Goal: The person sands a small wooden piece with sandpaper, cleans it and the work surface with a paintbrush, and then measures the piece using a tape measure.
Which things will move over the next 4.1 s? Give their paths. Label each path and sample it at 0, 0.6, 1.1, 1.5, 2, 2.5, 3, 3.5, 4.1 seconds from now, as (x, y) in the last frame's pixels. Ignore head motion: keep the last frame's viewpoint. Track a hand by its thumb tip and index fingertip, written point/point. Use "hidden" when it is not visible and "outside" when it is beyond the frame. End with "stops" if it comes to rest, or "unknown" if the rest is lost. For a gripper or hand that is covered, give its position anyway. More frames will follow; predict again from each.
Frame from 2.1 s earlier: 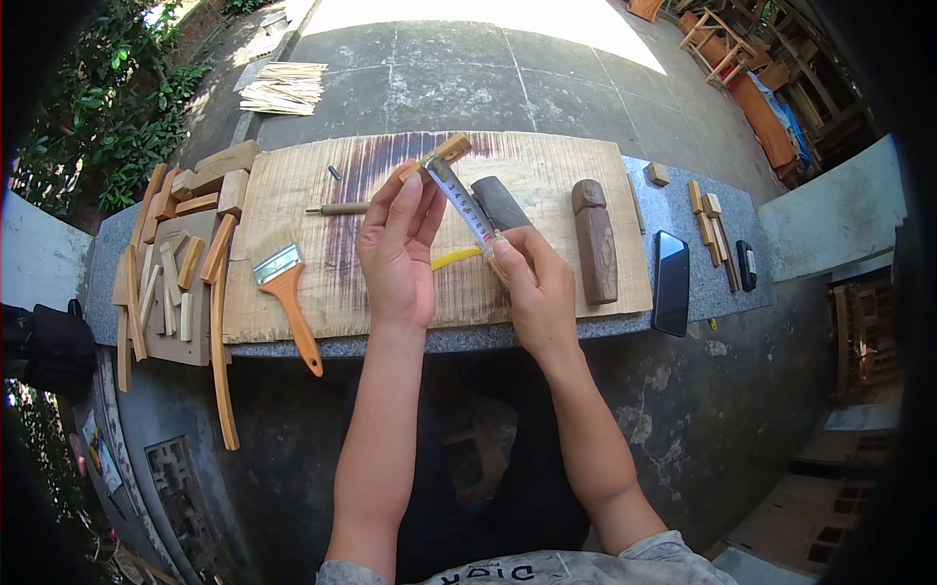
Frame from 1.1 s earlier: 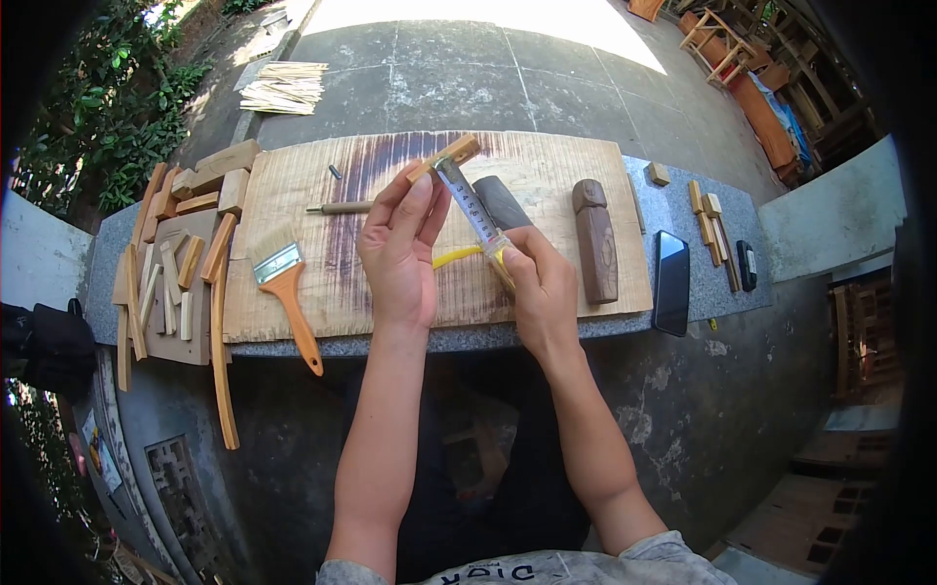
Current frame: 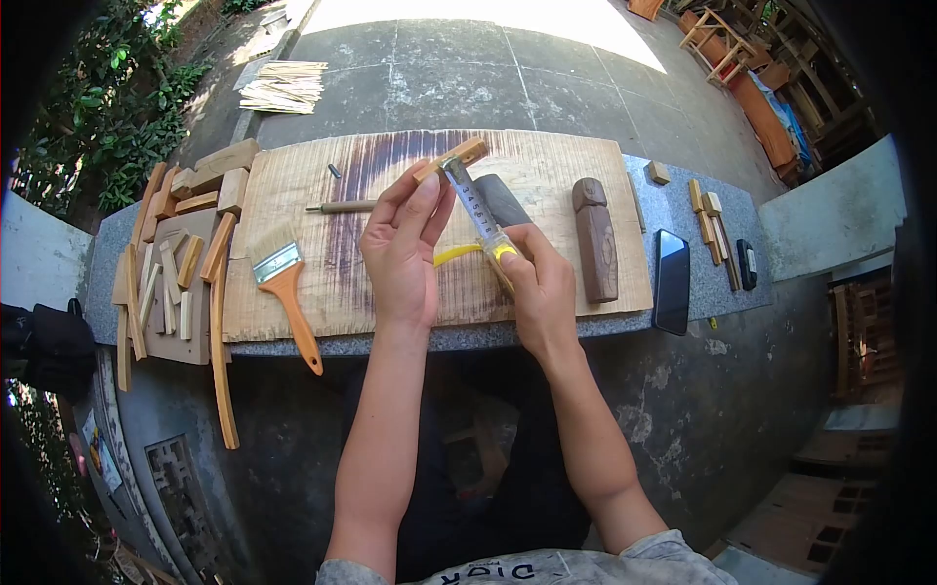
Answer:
small wooden piece: (451, 159) (442, 187) (459, 200) (452, 197) (415, 191) stops
left hand: (422, 186)/(422, 166) (417, 182)/(416, 154) (450, 185)/(452, 154) (439, 186)/(436, 152) (391, 182)/(384, 153) (393, 183)/(382, 159) (405, 184)/(394, 161) stops
right hand: (503, 252)/(505, 244) (528, 234)/(506, 240) (506, 236)/(490, 249) (500, 247)/(491, 254) (479, 268)/(505, 243) (479, 262)/(505, 243) (489, 255)/(516, 238) (487, 255)/(513, 240) unknown

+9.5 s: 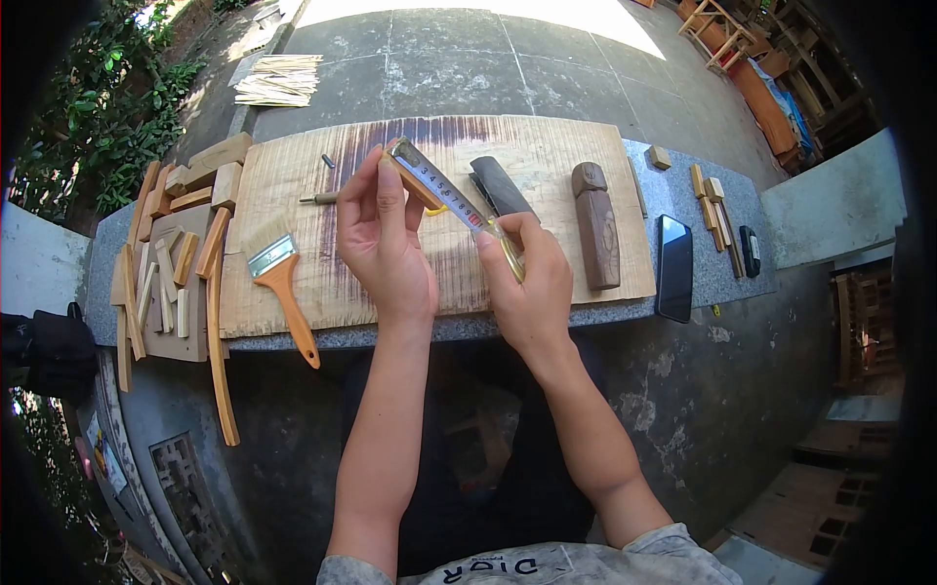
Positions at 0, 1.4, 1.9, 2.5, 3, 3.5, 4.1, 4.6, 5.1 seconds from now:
small wooden piece: (411, 183) (411, 182) (410, 182) (408, 181) (408, 182) (412, 183) (414, 181) (404, 158) (415, 144)
right hand: (482, 237)/(504, 231) (480, 240)/(505, 229) (478, 248)/(503, 231) (474, 253)/(503, 228) (477, 259)/(501, 229) (475, 248)/(501, 230) (476, 244)/(502, 229) (487, 237)/(504, 230) (495, 230)/(499, 235)

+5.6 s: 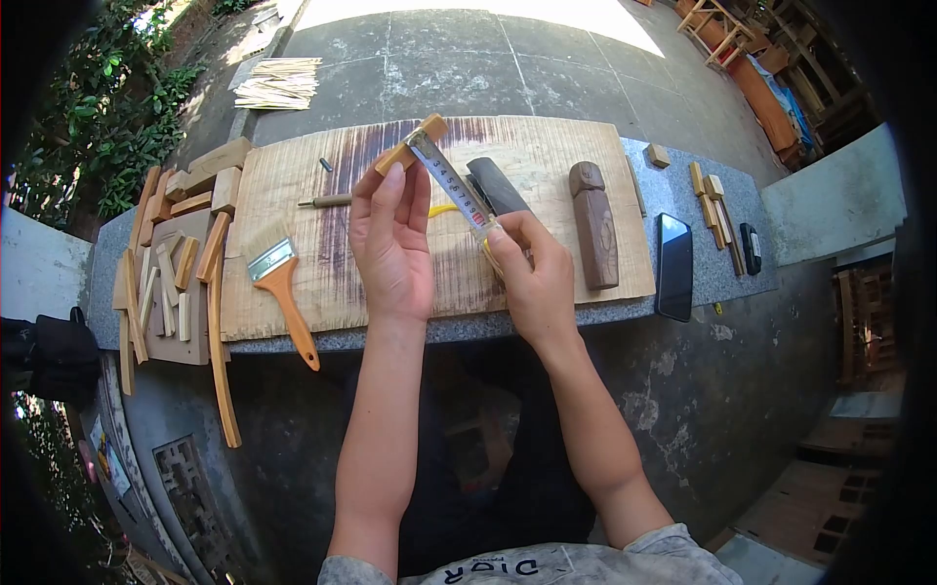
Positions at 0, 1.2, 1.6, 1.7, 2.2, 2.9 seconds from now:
right hand: (491, 232)/(498, 234) (467, 242)/(507, 222) (471, 242)/(506, 224) (475, 241)/(507, 225) stops

